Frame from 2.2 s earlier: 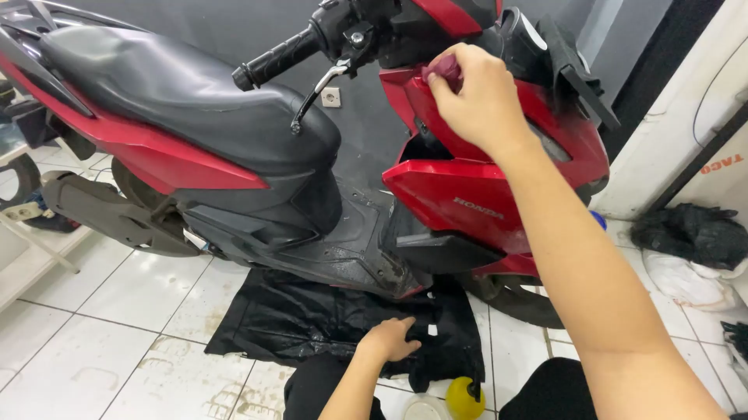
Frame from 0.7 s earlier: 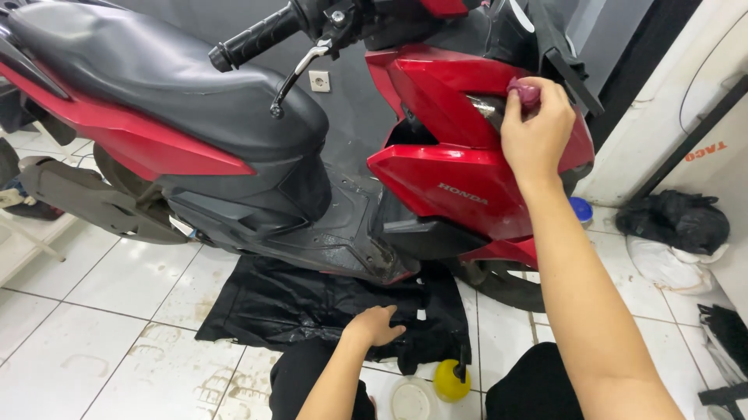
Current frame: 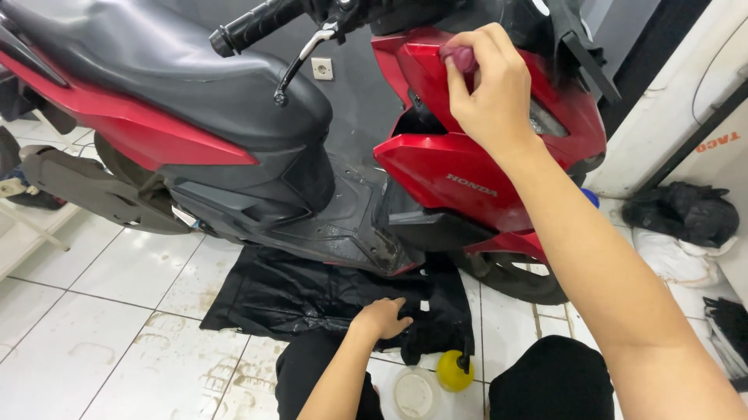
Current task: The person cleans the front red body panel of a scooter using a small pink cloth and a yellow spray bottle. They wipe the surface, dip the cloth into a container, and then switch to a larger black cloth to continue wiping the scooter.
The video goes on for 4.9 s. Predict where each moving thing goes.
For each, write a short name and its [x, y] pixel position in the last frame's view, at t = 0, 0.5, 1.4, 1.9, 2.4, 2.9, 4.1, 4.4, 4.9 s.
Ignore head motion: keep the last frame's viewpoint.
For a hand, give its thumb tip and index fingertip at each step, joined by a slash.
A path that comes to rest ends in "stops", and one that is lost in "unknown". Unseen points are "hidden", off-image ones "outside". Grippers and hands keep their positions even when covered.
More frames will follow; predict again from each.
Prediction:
small pink cloth: [460, 58] [440, 53] [424, 108] [415, 105] [492, 141] [390, 166] [457, 212] [453, 199] [489, 178]
left hand: [411, 318]/[402, 297] [411, 320]/[402, 299] [410, 320]/[401, 298] [414, 321]/[405, 298] [410, 322]/[402, 299] [409, 322]/[400, 301] [410, 321]/[401, 300] [409, 321]/[400, 300] [420, 314]/[417, 290]
right hand: [450, 59]/[448, 52] [437, 66]/[431, 58] [428, 98]/[425, 85] [426, 82]/[417, 82] [482, 147]/[486, 137] [395, 161]/[391, 155] [463, 210]/[456, 204] [462, 191]/[451, 191] [494, 172]/[486, 167]

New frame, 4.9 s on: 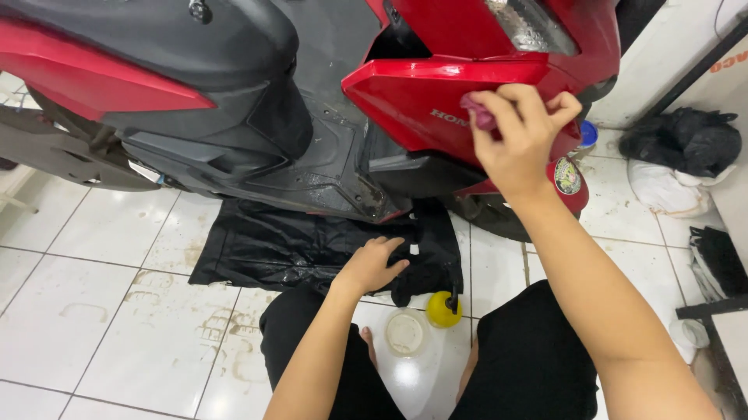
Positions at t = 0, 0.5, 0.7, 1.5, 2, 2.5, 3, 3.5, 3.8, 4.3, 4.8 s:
small pink cloth: [479, 111] [478, 65] [480, 89] [423, 163] [411, 286] [405, 326] stops
left hand: [406, 263]/[402, 238] [400, 264]/[394, 239] [399, 265]/[393, 240] [390, 198]/[417, 197] [402, 279]/[410, 279] [404, 325]/[402, 318] [403, 331]/[406, 332] [401, 334]/[404, 333] [401, 328]/[405, 327] [400, 331]/[405, 331] [395, 327]/[399, 324]
right hand: [485, 104]/[476, 97] [465, 81]/[458, 49] [477, 101]/[475, 76] [423, 168]/[416, 161] [412, 283]/[411, 277] [405, 330]/[403, 328] [407, 332]/[408, 328] [409, 341]/[409, 337] [408, 338]/[407, 328] [410, 339]/[410, 330] [414, 335]/[412, 330]

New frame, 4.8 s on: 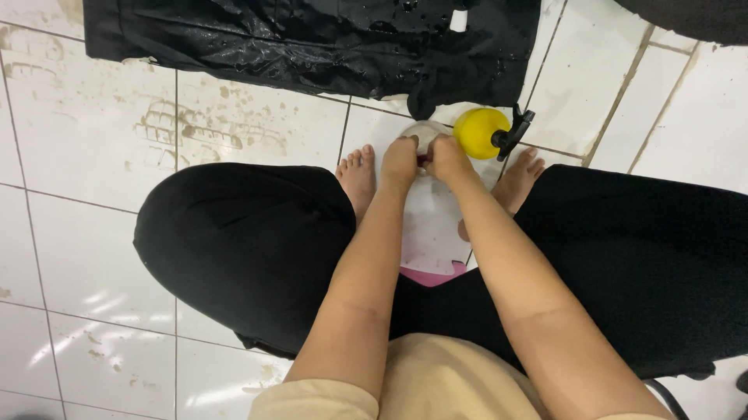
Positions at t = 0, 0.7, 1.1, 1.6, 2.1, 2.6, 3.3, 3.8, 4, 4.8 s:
small pink cloth: [423, 159] [418, 154] [417, 159] [421, 153] [425, 143] [440, 140] hidden hidden hidden hidden
left hand: [409, 153]/[415, 150] [408, 121]/[404, 127] [407, 118]/[402, 125] [392, 110]/[387, 115] [386, 110]/[392, 119] [375, 80]/[400, 88] [383, 39]/outside [347, 90]/[333, 38] [345, 96]/[330, 38] [348, 86]/[332, 34]
right hand: [432, 167]/[431, 160] [421, 163]/[418, 151] [419, 170]/[420, 159] [419, 166]/[418, 152] [418, 144]/[412, 129] [441, 135]/[425, 141] unknown

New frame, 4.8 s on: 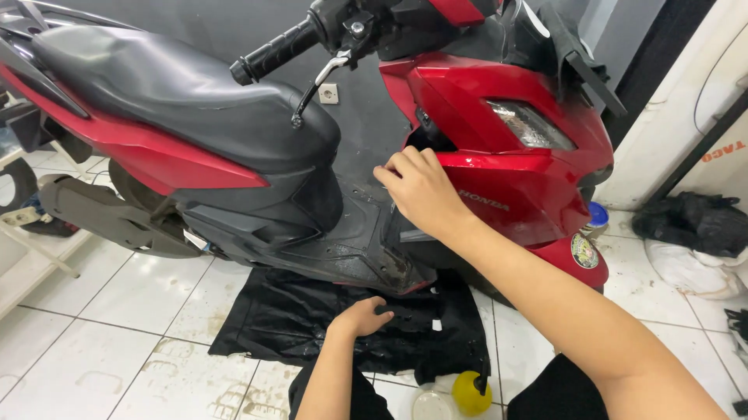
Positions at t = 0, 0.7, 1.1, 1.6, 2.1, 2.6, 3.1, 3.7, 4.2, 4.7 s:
small pink cloth: [495, 166] [529, 177] [577, 173] [555, 190] [575, 196] [561, 207] [578, 218] [557, 233] [498, 240] [487, 230]
right hand: [386, 178]/[380, 175] [511, 169]/[517, 160] [569, 170]/[579, 163] [548, 189]/[560, 186] [568, 195]/[580, 191] [557, 204]/[567, 203] [573, 216]/[586, 214] [552, 232]/[564, 234] [500, 241]/[500, 244] [492, 231]/[489, 235]

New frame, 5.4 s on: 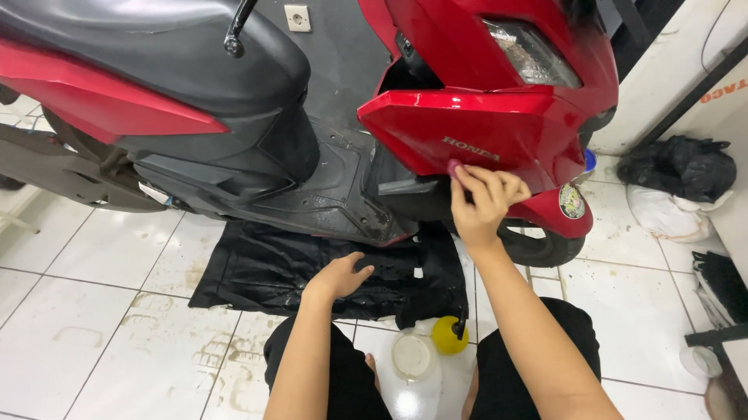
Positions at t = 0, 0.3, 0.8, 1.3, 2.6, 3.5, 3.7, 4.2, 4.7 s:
small pink cloth: [455, 168] [445, 163] [424, 167] [413, 159] [355, 108] [354, 109] [436, 106] [457, 110] [443, 107]
right hand: [457, 169]/[455, 170] [449, 162]/[447, 163] [434, 159]/[432, 165] [426, 145]/[424, 157] [365, 106]/[358, 100] [356, 108]/[353, 107] [430, 102]/[422, 95] [457, 111]/[459, 99] [432, 102]/[450, 101]

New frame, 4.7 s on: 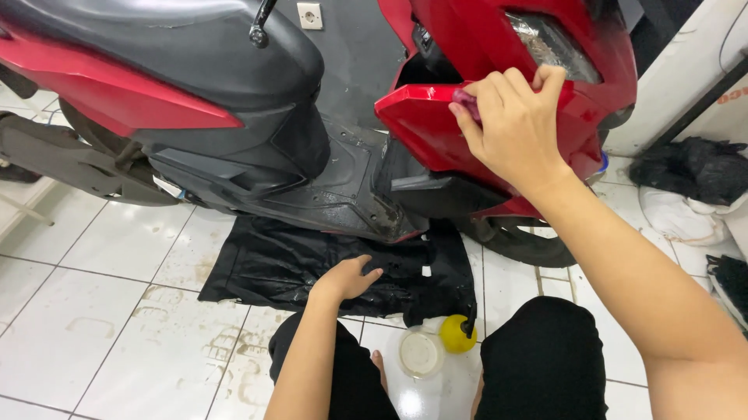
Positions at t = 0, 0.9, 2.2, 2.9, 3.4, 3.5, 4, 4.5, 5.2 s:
small pink cloth: [466, 102] [420, 98] [454, 92] [503, 103] [532, 100] [533, 96] [580, 107] [579, 124] [580, 145]
left hand: [379, 269]/[367, 256] [388, 268]/[375, 254] [390, 266]/[375, 252] [390, 268]/[375, 254] [391, 267]/[376, 253] [391, 269]/[376, 255] [391, 271]/[377, 259] [393, 269]/[380, 257] [401, 268]/[388, 252]
right hand: [455, 96]/[474, 95] [419, 93]/[437, 99] [456, 86]/[464, 100] [499, 87]/[507, 100] [526, 84]/[532, 97] [530, 79]/[536, 96] [564, 91]/[579, 100] [570, 108]/[577, 121] [572, 130]/[580, 144]

